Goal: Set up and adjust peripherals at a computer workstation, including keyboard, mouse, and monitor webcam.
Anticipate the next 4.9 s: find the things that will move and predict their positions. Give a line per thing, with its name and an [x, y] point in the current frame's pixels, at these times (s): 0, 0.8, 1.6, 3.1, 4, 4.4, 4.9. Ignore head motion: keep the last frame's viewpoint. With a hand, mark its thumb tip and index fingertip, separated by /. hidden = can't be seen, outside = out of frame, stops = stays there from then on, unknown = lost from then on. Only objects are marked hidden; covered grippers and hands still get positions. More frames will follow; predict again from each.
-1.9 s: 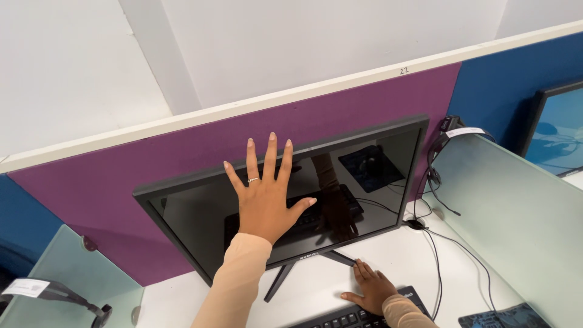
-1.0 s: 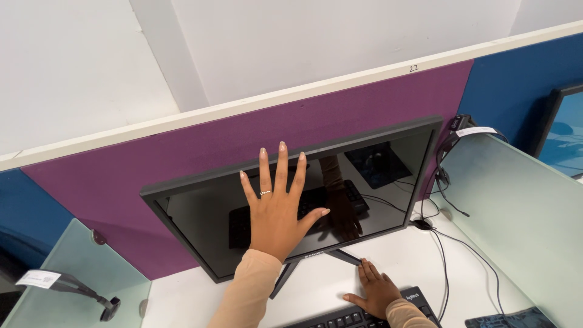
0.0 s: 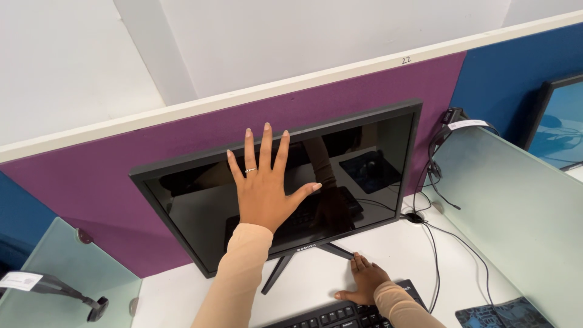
black monitor with dark screen: [290, 190] [296, 193] [298, 193] [277, 206] stops
black headset with white label: [442, 136] [442, 136] [442, 136] [437, 141] [461, 145] [446, 185] [504, 192]
left hand: [320, 187]/[286, 134] [321, 201]/[292, 144] [323, 205]/[290, 150] [411, 193]/[408, 161] [447, 149]/[434, 147] [434, 212]/[426, 206] [401, 281]/[401, 274]
right hand: [337, 295]/[354, 259] [338, 296]/[355, 260] [339, 295]/[357, 260] [432, 136]/[428, 124] [469, 152]/[458, 141] [485, 188]/[482, 193] [505, 170]/[491, 173]

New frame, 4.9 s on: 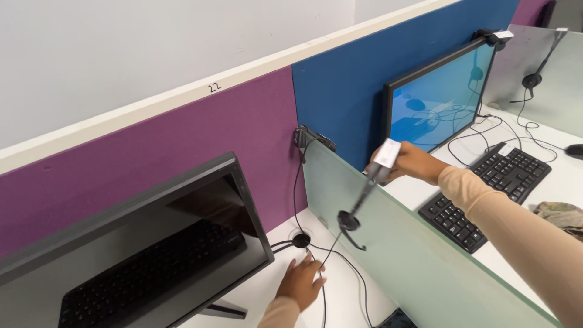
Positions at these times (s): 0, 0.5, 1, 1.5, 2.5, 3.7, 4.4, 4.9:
black headset with white label: [372, 180] [331, 161] [316, 180] [302, 192] stops
black webcam with white label: [312, 138] [312, 138] [312, 138] [316, 140] [304, 116] [201, 303] outside outside
left hand: [320, 280]/[320, 273] [306, 266]/[308, 287] [308, 253]/[299, 247] [306, 155]/[297, 141] [292, 110]/[286, 117] [272, 273]/[277, 284] [260, 263]/[265, 265] [227, 241]/[237, 253]
right hand: [379, 155]/[372, 159] [370, 155]/[368, 155] [328, 169]/[313, 171] [341, 140]/[329, 128] [310, 103]/[310, 100] [269, 188]/[273, 190] [244, 172]/[247, 165] [236, 187]/[230, 190]

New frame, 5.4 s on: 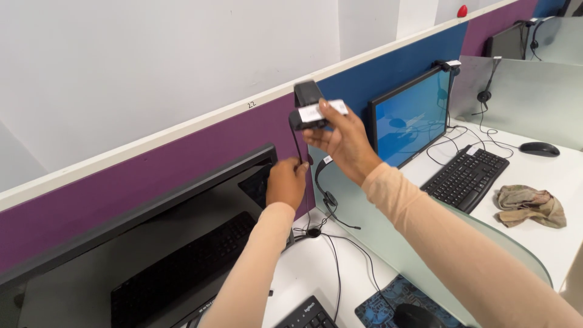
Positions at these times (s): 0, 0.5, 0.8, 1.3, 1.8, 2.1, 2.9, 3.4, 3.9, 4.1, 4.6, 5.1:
black webcam with white label: [317, 110] [330, 108] [317, 117] [307, 128] [300, 131] [300, 133] [301, 134] [301, 132] [300, 135] stops
left hand: [304, 164]/[302, 165] [287, 98]/[288, 103] [289, 110]/[288, 121] [280, 124]/[278, 115] [276, 122]/[275, 121] [276, 123]/[277, 123] [282, 123]/[279, 125] [280, 118]/[279, 122] [283, 124]/[279, 124] [283, 124]/[279, 124] [283, 121]/[279, 123] [279, 119]/[268, 114]
right hand: [325, 101]/[317, 105] [325, 103]/[319, 110] [311, 113]/[305, 124] [305, 126]/[297, 134] [302, 128]/[296, 130] [304, 132]/[305, 133] [303, 134]/[305, 133] [309, 132]/[307, 133] [305, 137]/[307, 134] [305, 137]/[307, 134] [306, 137]/[303, 139] [313, 144]/[307, 146]

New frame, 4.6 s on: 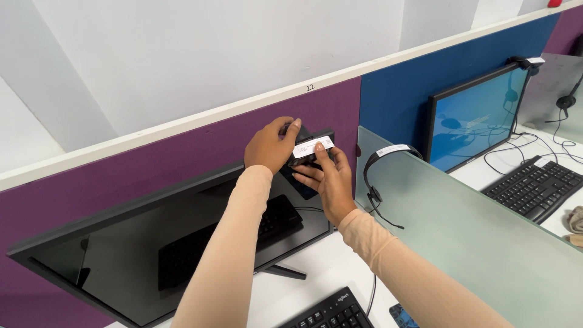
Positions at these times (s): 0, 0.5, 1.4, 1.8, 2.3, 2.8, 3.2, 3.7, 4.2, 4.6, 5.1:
black Logitech keyboard: [328, 314] [328, 314] [328, 314] [328, 314] [328, 314] [328, 314] outside outside outside stops
black wired mouse: hidden hidden hidden outside outside outside outside outside outside outside [423, 324]
left hand: [298, 123]/[294, 124] [294, 120]/[283, 113] [264, 179]/[245, 150] [247, 201]/[219, 165] [258, 204]/[222, 163] [269, 327]/[233, 296] outside outside outside outside outside
right hand: [321, 145]/[319, 145] [329, 154]/[323, 154] [330, 201]/[324, 202] outside/[296, 307] outside/[302, 317] [335, 327]/[341, 284] [336, 303]/[357, 277] [308, 314]/[333, 284] [301, 317]/[333, 278] [307, 319]/[330, 281] [405, 323]/[409, 293]

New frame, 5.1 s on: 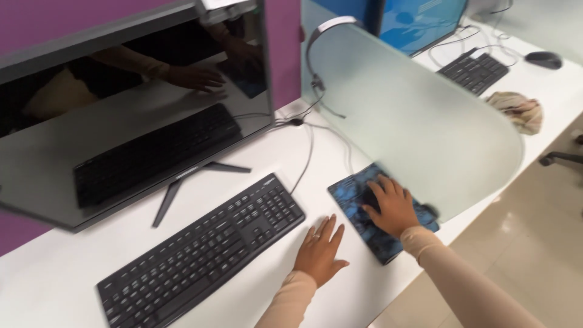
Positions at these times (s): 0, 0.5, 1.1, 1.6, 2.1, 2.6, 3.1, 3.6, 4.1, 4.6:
black wired mouse: [383, 199] [388, 197] [384, 202] [384, 200] [380, 200] [388, 201] [388, 201] [386, 199] [406, 182] [423, 185]
blue patterned mouse pad: [380, 211] [398, 199] [392, 201] [387, 201] [383, 201] [385, 198] [385, 198] [378, 205] [382, 200] [391, 207]
left hand: [347, 265]/[340, 226] [380, 240]/[357, 207] [390, 245]/[356, 211] [392, 250]/[355, 211] [394, 258]/[353, 212] [390, 264]/[349, 219] [380, 265]/[348, 214] [353, 214]/[334, 205] [366, 218]/[356, 203] [370, 225]/[360, 209]
right hand: [366, 208]/[369, 183] [374, 215]/[371, 191] [373, 216]/[370, 191] [374, 216]/[369, 193] [374, 215]/[368, 192] [369, 231]/[354, 209] [368, 230]/[357, 207] [374, 211]/[378, 184] [394, 176]/[387, 169] [403, 185]/[403, 170]

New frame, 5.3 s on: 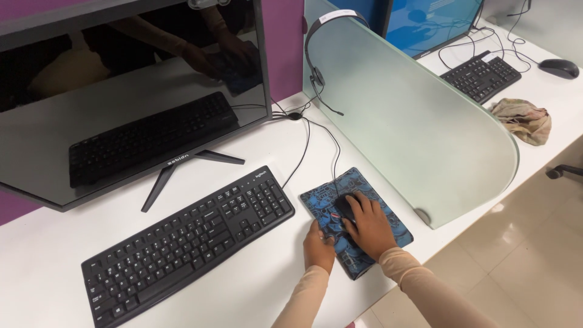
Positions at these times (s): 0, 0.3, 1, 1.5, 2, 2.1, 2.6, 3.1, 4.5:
black wired mouse: [352, 210] [350, 208] [325, 197] [325, 197] [325, 197] [325, 197] [325, 197] [325, 197] hidden
left hand: [332, 239]/[322, 218] [335, 239]/[326, 223] [305, 230]/[292, 211] [308, 242]/[303, 219] [309, 249]/[295, 219] [311, 250]/[295, 220] [313, 251]/[298, 213] [258, 203]/[227, 184] outside
right hand: [345, 221]/[349, 197] [339, 219]/[348, 193] [303, 211]/[308, 188] [306, 232]/[306, 209] [332, 276]/[324, 255] [349, 287]/[341, 270] [366, 251]/[344, 231] [265, 196]/[244, 182] outside

